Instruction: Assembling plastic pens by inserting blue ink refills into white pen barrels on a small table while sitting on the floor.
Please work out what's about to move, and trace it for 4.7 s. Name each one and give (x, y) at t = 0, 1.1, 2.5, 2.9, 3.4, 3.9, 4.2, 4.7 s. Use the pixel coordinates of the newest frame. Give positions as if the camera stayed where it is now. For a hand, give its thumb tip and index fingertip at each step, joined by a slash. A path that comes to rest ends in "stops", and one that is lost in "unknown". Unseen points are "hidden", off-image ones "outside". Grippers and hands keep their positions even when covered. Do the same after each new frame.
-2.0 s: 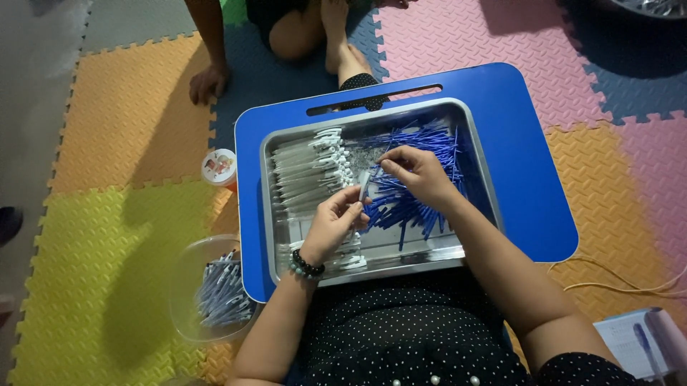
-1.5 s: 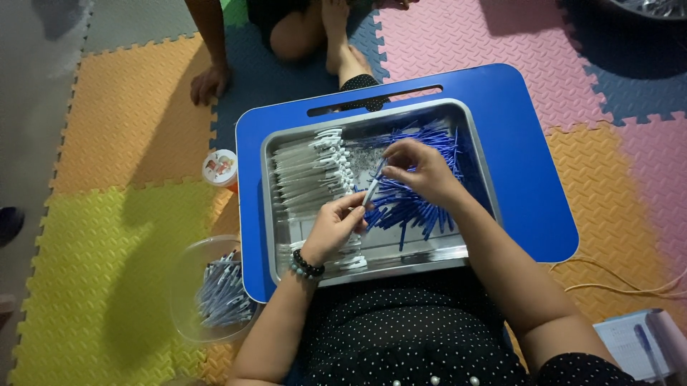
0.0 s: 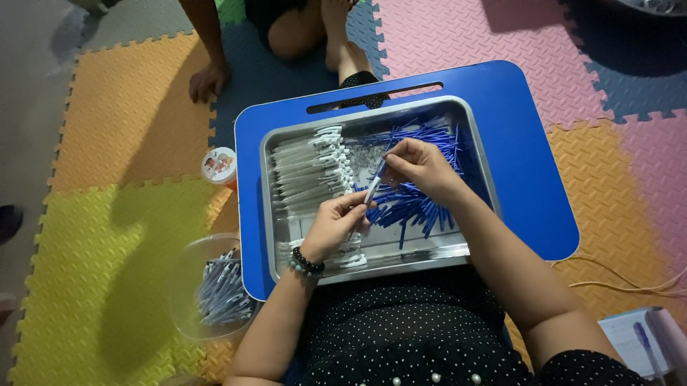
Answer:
clear pen barrel with white clip: hidden hidden hidden (334, 221) (372, 199) (371, 206) (369, 202) (357, 192)
left hand: (364, 205)/(369, 191) (362, 202)/(366, 193) (337, 243)/(344, 226) (334, 231)/(338, 224) (372, 206)/(372, 176) (374, 207)/(373, 179) (372, 205)/(367, 179) (361, 191)/(353, 165)
right hand: (389, 158)/(386, 156) (380, 169)/(377, 174) (386, 168)/(380, 161) (388, 164)/(383, 157) (380, 175)/(382, 164) (376, 180)/(378, 172) (388, 170)/(384, 165) (396, 191)/(400, 178)

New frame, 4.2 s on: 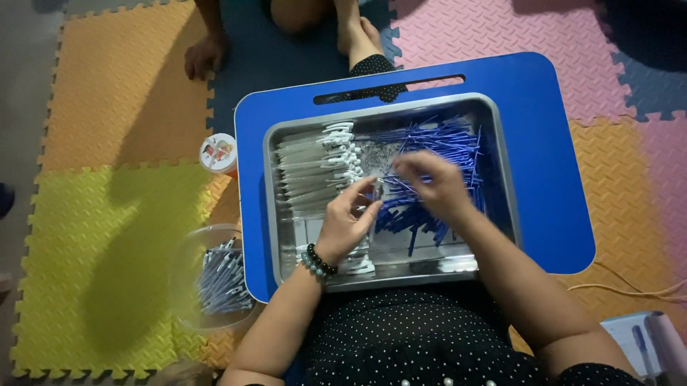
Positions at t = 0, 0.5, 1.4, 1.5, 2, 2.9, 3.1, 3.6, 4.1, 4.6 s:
clear pen barrel with white clip: (377, 202) (365, 191) (376, 196) (376, 199) (381, 204) (358, 191) (357, 191) (354, 184) (368, 195) (379, 203)
short blue pen insert: hidden hidden hidden hidden hidden hidden hidden (382, 168) (384, 166) (393, 176)
left hand: (380, 204)/(376, 177) (369, 190)/(362, 162) (381, 200)/(382, 173) (379, 202)/(381, 176) (385, 210)/(388, 183) (363, 186)/(353, 156) (364, 188)/(353, 158) (357, 188)/(354, 156) (372, 198)/(368, 163) (379, 210)/(385, 180)
right hand: (398, 168)/(394, 163) (404, 188)/(409, 175) (405, 166)/(398, 169) (403, 165)/(398, 172) (396, 169)/(388, 172) (380, 200)/(380, 197) (378, 199)/(381, 193) (393, 173)/(390, 167) (396, 166)/(395, 162) (399, 166)/(401, 154)

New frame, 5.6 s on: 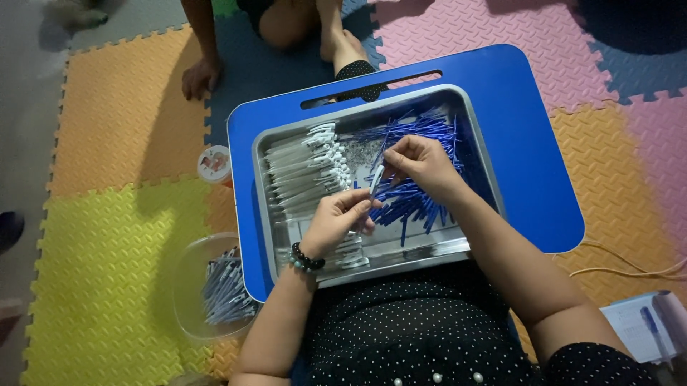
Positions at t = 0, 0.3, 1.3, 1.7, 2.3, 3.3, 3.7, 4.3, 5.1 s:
clear pen barrel with white clip: (372, 190) (373, 188) (358, 202) (219, 268) hidden hidden hidden hidden hidden
clear pen barrel with white clip: hidden hidden hidden hidden hidden (349, 201) (373, 197) (367, 200) (358, 194)
left hand: (366, 201)/(371, 190) (367, 200)/(372, 191) (355, 194)/(357, 183) (223, 282)/(223, 273) (270, 228)/(270, 215) (362, 205)/(363, 180) (377, 201)/(371, 180) (375, 196)/(366, 172) (358, 187)/(355, 165)
right hand: (388, 153)/(388, 156) (385, 156)/(386, 159) (387, 152)/(382, 151) (381, 166)/(385, 165) (385, 171)/(382, 162) (379, 162)/(378, 147) (376, 177)/(375, 164) (387, 166)/(381, 161) (382, 168)/(388, 165)

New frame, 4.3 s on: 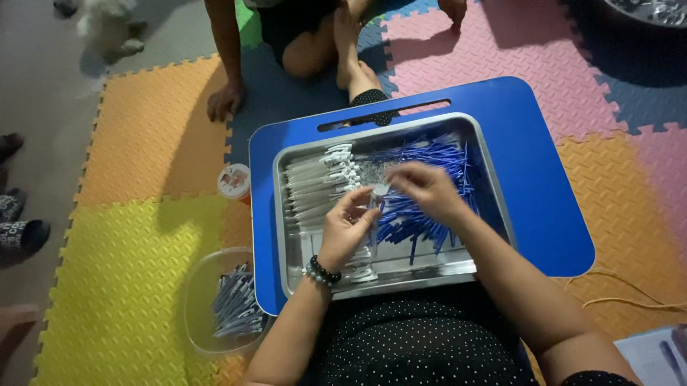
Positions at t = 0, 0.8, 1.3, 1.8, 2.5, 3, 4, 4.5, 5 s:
clear pen barrel with white clip: (374, 214) (365, 209) (373, 218) (378, 220) (380, 219) (355, 204) (366, 208) (375, 215) (376, 215)
left hand: (381, 211)/(374, 188) (365, 202)/(363, 180) (375, 217)/(371, 189) (380, 225)/(379, 197) (382, 227)/(382, 200) (357, 201)/(339, 168) (369, 211)/(362, 179) (379, 220)/(379, 189) (380, 218)/(378, 197)
right hand: (393, 182)/(388, 177) (389, 185)/(394, 182) (397, 184)/(390, 161) (387, 181)/(386, 165) (386, 198)/(384, 141) (382, 201)/(382, 202) (393, 179)/(390, 178) (391, 173)/(390, 166) (391, 168)/(388, 157)

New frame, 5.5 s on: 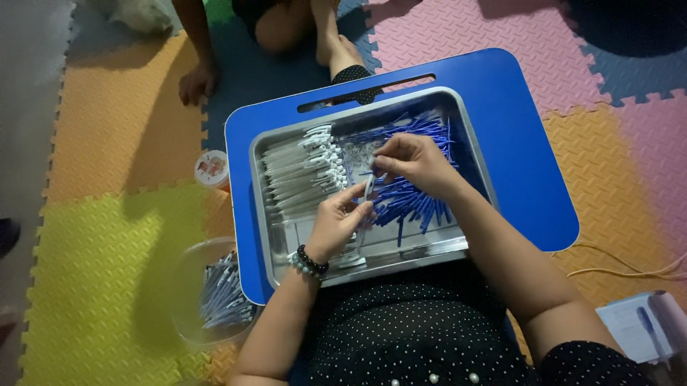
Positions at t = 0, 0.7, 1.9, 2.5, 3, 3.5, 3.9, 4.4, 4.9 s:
clear pen barrel with white clip: (367, 198) (369, 191) (222, 292) hidden hidden hidden hidden hidden hidden
clear pen barrel with white clip: hidden hidden hidden hidden (329, 223) (357, 203) (338, 199) (342, 198) (345, 200)
left hand: (371, 205)/(368, 183) (365, 203)/(367, 193) (217, 305)/(217, 297) (343, 266)/(342, 247) (341, 224)/(343, 216) (358, 200)/(359, 188) (337, 190)/(332, 177) (340, 194)/(329, 171) (344, 199)/(334, 174)
right hand: (377, 161)/(376, 156) (380, 155)/(380, 159) (378, 171)/(374, 167) (378, 169)/(370, 156) (371, 170)/(372, 163) (365, 180)/(366, 170) (364, 165)/(360, 159) (353, 161)/(348, 145) (352, 158)/(363, 157)

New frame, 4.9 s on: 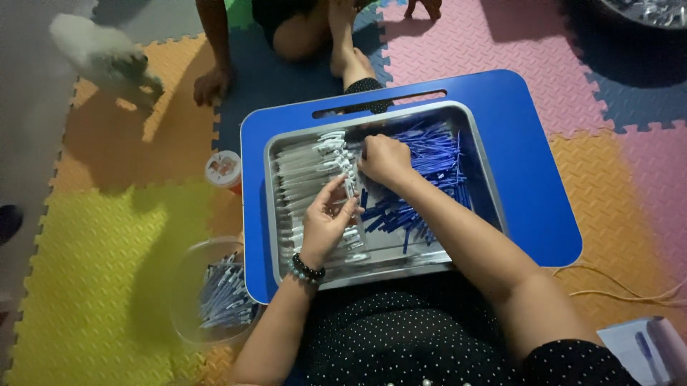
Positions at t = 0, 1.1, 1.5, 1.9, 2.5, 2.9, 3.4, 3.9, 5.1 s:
clear pen barrel with white clip: (353, 202) (361, 204) (353, 203) (352, 200) (359, 208) (365, 213) (365, 212) (366, 206) (366, 199)
left hand: (353, 200)/(343, 175) (360, 208)/(355, 182) (350, 197)/(335, 166) (356, 204)/(342, 172) (363, 213)/(355, 181) (368, 219)/(367, 188) (368, 216)/(369, 193) (369, 213)/(368, 191) (363, 209)/(364, 199)
right hand: (362, 160)/(372, 160) (360, 169)/(353, 156) (363, 207)/(364, 206) (378, 193)/(382, 184) (374, 183)/(371, 180) (377, 175)/(375, 161) (377, 169)/(374, 164) stops

